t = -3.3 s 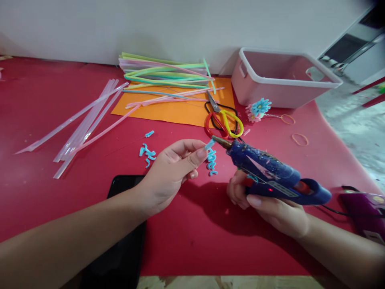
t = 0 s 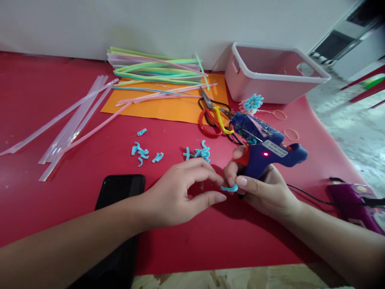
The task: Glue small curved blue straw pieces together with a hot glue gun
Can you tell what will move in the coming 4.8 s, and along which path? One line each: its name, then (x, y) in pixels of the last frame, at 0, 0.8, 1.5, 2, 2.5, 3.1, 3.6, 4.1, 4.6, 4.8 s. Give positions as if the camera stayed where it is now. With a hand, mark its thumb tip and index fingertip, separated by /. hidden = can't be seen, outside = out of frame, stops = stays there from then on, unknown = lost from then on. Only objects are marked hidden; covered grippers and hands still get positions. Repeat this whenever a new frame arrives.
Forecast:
blue hot glue gun: (263, 146) (262, 147) (265, 170) (266, 171) (264, 176) (257, 154) (262, 143) (271, 140) stops
small curved blue straw piece: (230, 189) (230, 192) (204, 143) (204, 144) (203, 142) (199, 140) (195, 137) (199, 131) (153, 87) (173, 96)
left hand: (228, 198)/(226, 192) (222, 196)/(225, 200) (205, 149)/(206, 155) (206, 150)/(205, 155) (202, 148)/(203, 156) (199, 148)/(198, 156) (199, 144)/(196, 148) (200, 140)/(196, 145) (155, 93)/(158, 99) (171, 100)/(172, 106)
right hand: (237, 177)/(234, 159) (235, 180)/(232, 163) (241, 184)/(232, 179) (242, 190)/(231, 185) (236, 191)/(233, 187) (237, 167)/(232, 161) (241, 155)/(240, 150) (243, 152)/(242, 148) stops

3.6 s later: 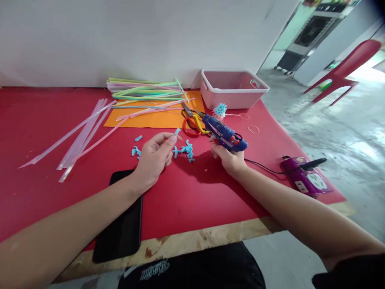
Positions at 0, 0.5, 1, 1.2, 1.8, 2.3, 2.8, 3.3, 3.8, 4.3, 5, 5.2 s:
blue hot glue gun: (224, 133) (228, 130) (227, 129) (228, 131) (227, 131) (230, 128) (226, 131) (224, 147) (223, 144) (225, 148) (222, 150) (222, 150)
small curved blue straw piece: (177, 132) (179, 129) (147, 104) (162, 109) (189, 134) (185, 134) (180, 135) (181, 137) (178, 134) (182, 138) stops
cluster of curled blue straw pieces: (188, 149) (188, 149) (188, 149) (188, 149) (188, 139) (188, 147) (188, 155) stops
left hand: (179, 136)/(179, 140) (180, 133)/(179, 138) (149, 107)/(151, 111) (160, 111)/(161, 116) (187, 135)/(190, 140) (200, 157)/(203, 162) (179, 136)/(182, 145) (179, 141)/(182, 146) (178, 139)/(181, 143) (181, 143)/(184, 148) stops
right hand: (212, 143)/(212, 141) (213, 141)/(213, 139) (212, 140)/(212, 138) (213, 140)/(213, 138) (212, 140)/(212, 139) (213, 138)/(213, 136) (209, 139)/(210, 137) (209, 155)/(211, 156) (208, 154)/(213, 158) (209, 157)/(210, 160) (209, 157)/(212, 160) (209, 158)/(213, 159)

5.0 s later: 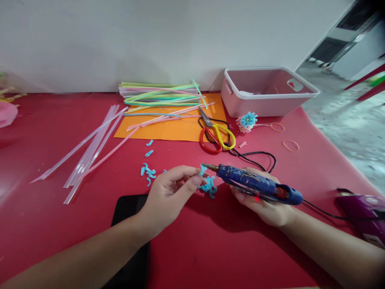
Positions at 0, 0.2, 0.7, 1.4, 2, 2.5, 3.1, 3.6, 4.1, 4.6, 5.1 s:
blue hot glue gun: (255, 184) (256, 184) (257, 185) (258, 191) (254, 188) (253, 189) (256, 188) (254, 189) (250, 190) stops
left hand: (205, 178)/(205, 178) (205, 179)/(206, 180) (206, 179)/(210, 181) (203, 177)/(207, 181) (204, 177)/(206, 184) (201, 176)/(203, 185) (201, 175)/(202, 184) (200, 174)/(201, 181) (199, 174)/(202, 183) (196, 172)/(199, 181) (201, 176)/(203, 187)

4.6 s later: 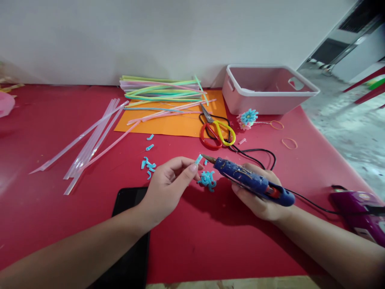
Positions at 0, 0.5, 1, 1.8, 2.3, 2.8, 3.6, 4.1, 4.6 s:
blue hot glue gun: (251, 181) (249, 182) (250, 183) (258, 186) (257, 186) (255, 186) (249, 188) (246, 185) (244, 186)
left hand: (197, 164)/(199, 174) (201, 169)/(203, 179) (200, 166)/(202, 178) (204, 171)/(205, 177) (203, 172)/(204, 178) (202, 172)/(202, 181) (199, 168)/(199, 181) (195, 165)/(198, 178) (195, 163)/(198, 177)
right hand: (235, 185)/(238, 188) (234, 188)/(237, 189) (234, 187)/(237, 189) (236, 186)/(239, 188) (235, 187)/(238, 188) (235, 188)/(237, 189) (233, 191)/(232, 186) (231, 190)/(232, 186) (229, 192)/(229, 186)

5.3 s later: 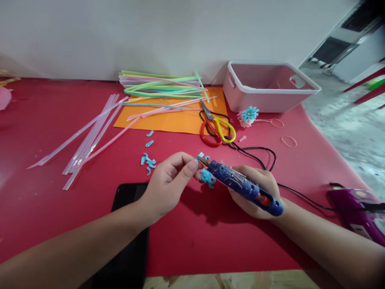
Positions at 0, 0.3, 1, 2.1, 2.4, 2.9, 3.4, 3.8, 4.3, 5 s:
blue hot glue gun: (242, 185) (243, 186) (269, 167) (274, 156) (274, 155) (269, 158) (280, 157) (274, 157) (261, 172) (248, 183)
small curved blue straw piece: (200, 157) (200, 157) (223, 192) hidden hidden hidden hidden hidden hidden hidden
small curved blue straw piece: hidden hidden (192, 167) (192, 167) (192, 168) (226, 179) (231, 173) (226, 174) (201, 149) (199, 149)
left hand: (199, 160)/(197, 174) (198, 160)/(198, 174) (206, 191)/(215, 194) (178, 165)/(186, 164) (187, 164)/(188, 169) (222, 179)/(217, 181) (230, 173)/(222, 177) (224, 179)/(219, 179) (202, 157)/(202, 166) (200, 156)/(197, 169)
right hand: (228, 194)/(228, 184) (228, 192)/(228, 185) (230, 189)/(224, 186) (246, 164)/(244, 164) (245, 164)/(244, 164) (239, 167)/(237, 165) (235, 176)/(247, 166) (230, 173)/(242, 165) (230, 172)/(234, 173) (229, 180)/(233, 179)

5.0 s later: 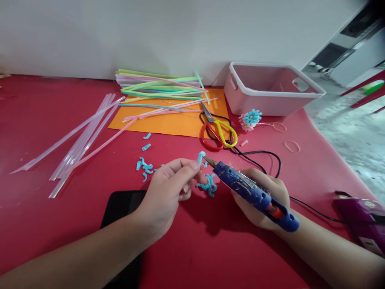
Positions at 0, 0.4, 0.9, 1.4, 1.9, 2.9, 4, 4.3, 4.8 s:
blue hot glue gun: (253, 193) (250, 194) (247, 194) (246, 195) (243, 193) (244, 192) (243, 191) (251, 194) (275, 177)
small curved blue straw piece: (201, 157) (200, 158) (199, 158) (199, 161) (198, 161) (200, 163) (198, 162) (199, 161) (224, 191)
left hand: (201, 164)/(197, 178) (203, 166)/(197, 179) (202, 165)/(197, 179) (199, 170)/(195, 182) (200, 169)/(194, 179) (201, 170)/(195, 179) (201, 166)/(199, 179) (198, 167)/(197, 180) (217, 197)/(214, 206)
right hand: (232, 189)/(237, 188) (232, 192)/(236, 189) (233, 191)/(234, 188) (233, 191)/(235, 188) (232, 191)/(233, 188) (231, 193)/(231, 189) (231, 193)/(231, 189) (232, 190)/(235, 190) (229, 192)/(233, 181)

